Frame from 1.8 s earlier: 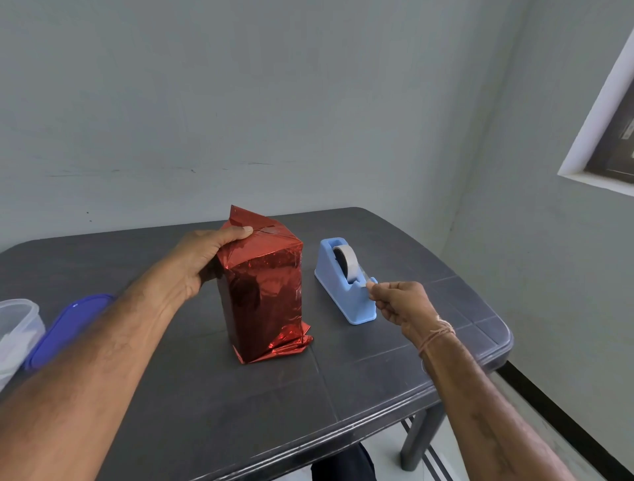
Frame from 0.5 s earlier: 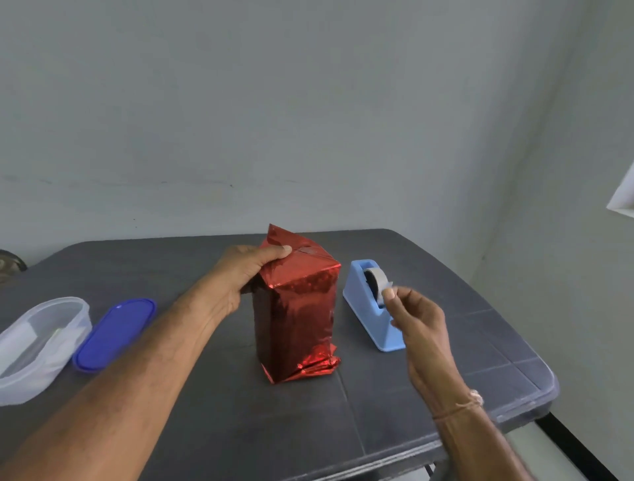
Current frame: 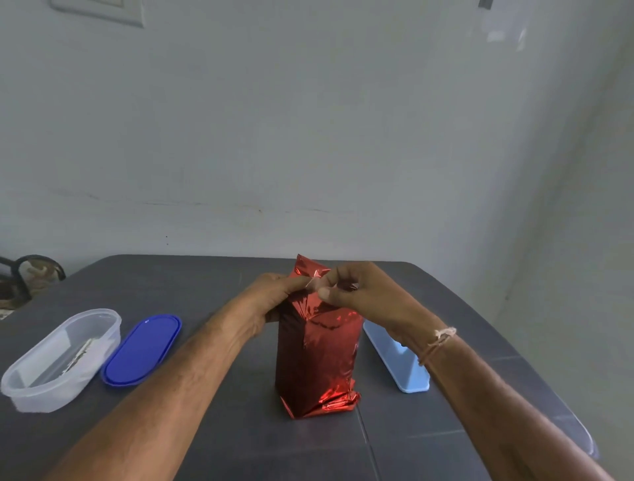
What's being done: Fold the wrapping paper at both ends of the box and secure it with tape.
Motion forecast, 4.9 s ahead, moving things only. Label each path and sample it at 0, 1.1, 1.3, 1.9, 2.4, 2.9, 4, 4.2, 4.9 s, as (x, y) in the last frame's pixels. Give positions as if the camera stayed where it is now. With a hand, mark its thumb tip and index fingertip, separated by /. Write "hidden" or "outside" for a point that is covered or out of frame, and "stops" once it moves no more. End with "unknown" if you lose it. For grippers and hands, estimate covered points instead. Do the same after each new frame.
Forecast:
box wrapped in red foil paper: (317, 347) (315, 346) (317, 345) (320, 346) (331, 345) (329, 336) (332, 355) (329, 356) (327, 351)
piece of clear tape: (314, 284) (304, 293) hidden hidden hidden hidden hidden hidden hidden
left hand: (320, 281)/(315, 291) (318, 282)/(313, 292) (318, 280)/(315, 291) (321, 280)/(314, 290) (334, 286)/(330, 289) (330, 280)/(329, 282) (331, 318)/(327, 277) (328, 318)/(329, 285) (327, 315)/(329, 290)
right hand: (320, 292)/(319, 293) (301, 295)/(318, 277) (298, 288)/(319, 275) (330, 276)/(346, 254) (332, 263)/(330, 270) (316, 251)/(317, 259) (331, 285)/(343, 283) (330, 294)/(341, 293) (347, 307)/(352, 284)

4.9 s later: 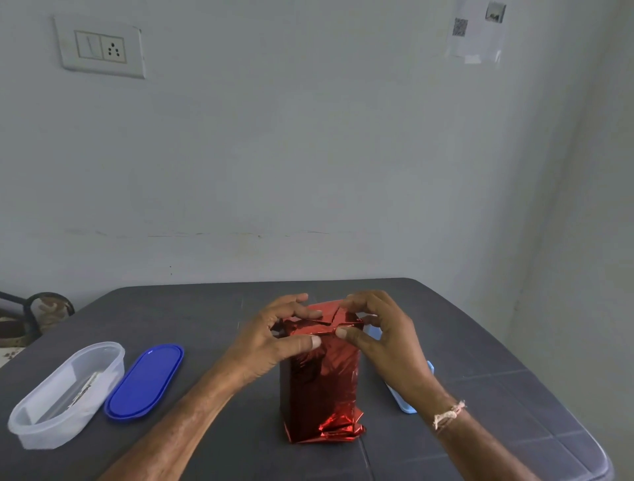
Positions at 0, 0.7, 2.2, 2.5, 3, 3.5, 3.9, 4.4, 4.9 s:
box wrapped in red foil paper: (320, 377) (318, 375) (313, 362) (309, 362) (313, 364) (313, 365) (312, 364) (313, 363) (317, 371)
piece of clear tape: hidden hidden hidden hidden hidden hidden hidden (426, 373) (412, 350)
left hand: (319, 341)/(320, 316) (321, 315)/(319, 315) (323, 304)/(325, 294) (320, 307)/(323, 296) (321, 310)/(324, 300) (320, 312)/(323, 300) (320, 312)/(324, 301) (320, 312)/(323, 301) (326, 317)/(331, 307)
right hand: (338, 331)/(342, 308) (338, 322)/(330, 316) (337, 296)/(340, 309) (400, 323)/(398, 324) (412, 353)/(417, 361) (418, 359)/(419, 366) (422, 372)/(421, 385) (423, 376)/(418, 387) (406, 349)/(402, 364)

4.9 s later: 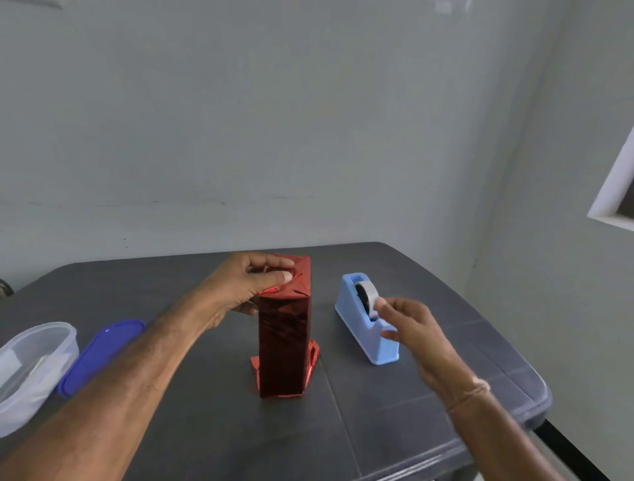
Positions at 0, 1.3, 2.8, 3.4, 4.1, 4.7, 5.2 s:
box wrapped in red foil paper: (284, 329) (275, 330) (280, 326) (288, 322) (293, 318) (282, 335) (291, 293)
piece of clear tape: (378, 301) (286, 270) hidden hidden hidden hidden hidden
left hand: (292, 276)/(296, 265) (286, 273)/(287, 259) (283, 266)/(288, 254) (291, 260)/(292, 249) (277, 318)/(281, 302) (262, 299)/(267, 298) (258, 313)/(264, 287)
right hand: (373, 301)/(369, 316) (284, 271)/(311, 251) (300, 268)/(297, 258) (255, 333)/(316, 262) (303, 328)/(327, 287) (322, 289)/(311, 289) (346, 276)/(313, 284)

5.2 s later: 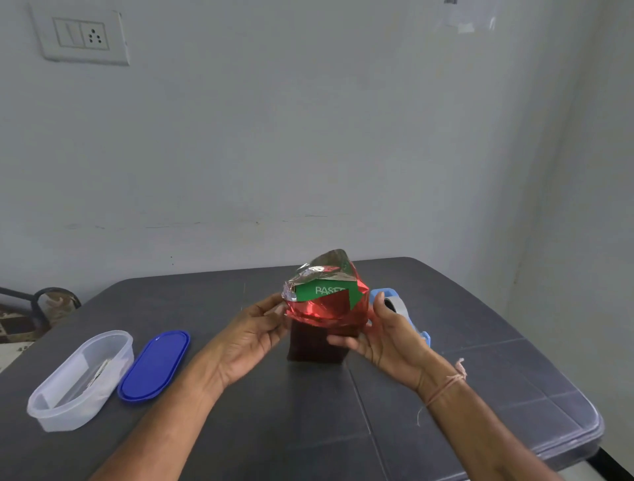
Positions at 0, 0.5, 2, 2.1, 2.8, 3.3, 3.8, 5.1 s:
box wrapped in red foil paper: (324, 309) (321, 327) (317, 327) (318, 329) (323, 319) (314, 327) (309, 329) (314, 329)
left hand: (294, 327)/(299, 303) (303, 314)/(309, 309) (372, 242)/(347, 226) (376, 256)/(355, 239) (303, 284)/(275, 246) (321, 318)/(299, 278) (319, 315)/(291, 261) (320, 315)/(291, 259)
right hand: (376, 293)/(344, 301) (340, 323)/(335, 304) (324, 309)/(348, 264) (326, 309)/(347, 268) (332, 307)/(349, 268) (289, 270)/(312, 217) (309, 266)/(297, 234) (286, 222)/(292, 252)

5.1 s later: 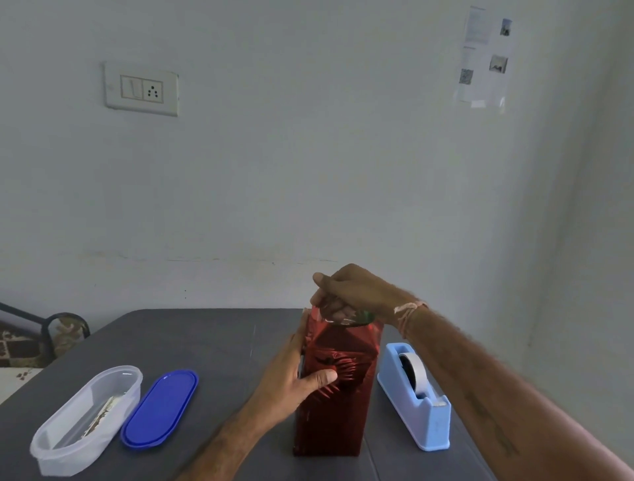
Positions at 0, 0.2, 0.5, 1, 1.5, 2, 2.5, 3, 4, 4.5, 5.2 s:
left hand: (341, 370)/(314, 308) (339, 370)/(316, 310) (339, 370)/(319, 316) (333, 359)/(322, 315) (333, 363)/(327, 320) (322, 314)/(315, 343) (340, 347)/(335, 326) (348, 353)/(336, 325) (346, 354)/(333, 325) (348, 353)/(334, 325) (346, 352)/(335, 319)
right hand: (314, 273)/(317, 301) (341, 259)/(338, 254) (382, 324)/(397, 294) (360, 357)/(363, 323) (365, 359)/(355, 328) (363, 331)/(359, 340) (350, 356)/(350, 328) (347, 357)/(351, 318) (330, 303)/(324, 299) (333, 278)/(328, 292) (352, 327)/(349, 318)

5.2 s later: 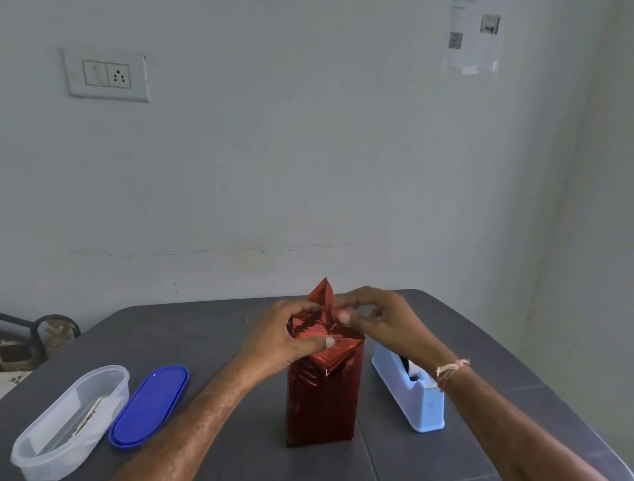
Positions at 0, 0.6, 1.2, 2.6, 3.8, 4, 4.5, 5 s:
piece of clear tape: hidden hidden hidden hidden hidden (438, 388) (445, 414) (353, 312)
right hand: (339, 314)/(336, 305) (333, 339)/(324, 304) (332, 342)/(336, 297) (427, 372)/(429, 378) (435, 389)/(431, 403) (437, 393)/(432, 402) (438, 412)/(436, 420) (355, 317)/(350, 319)

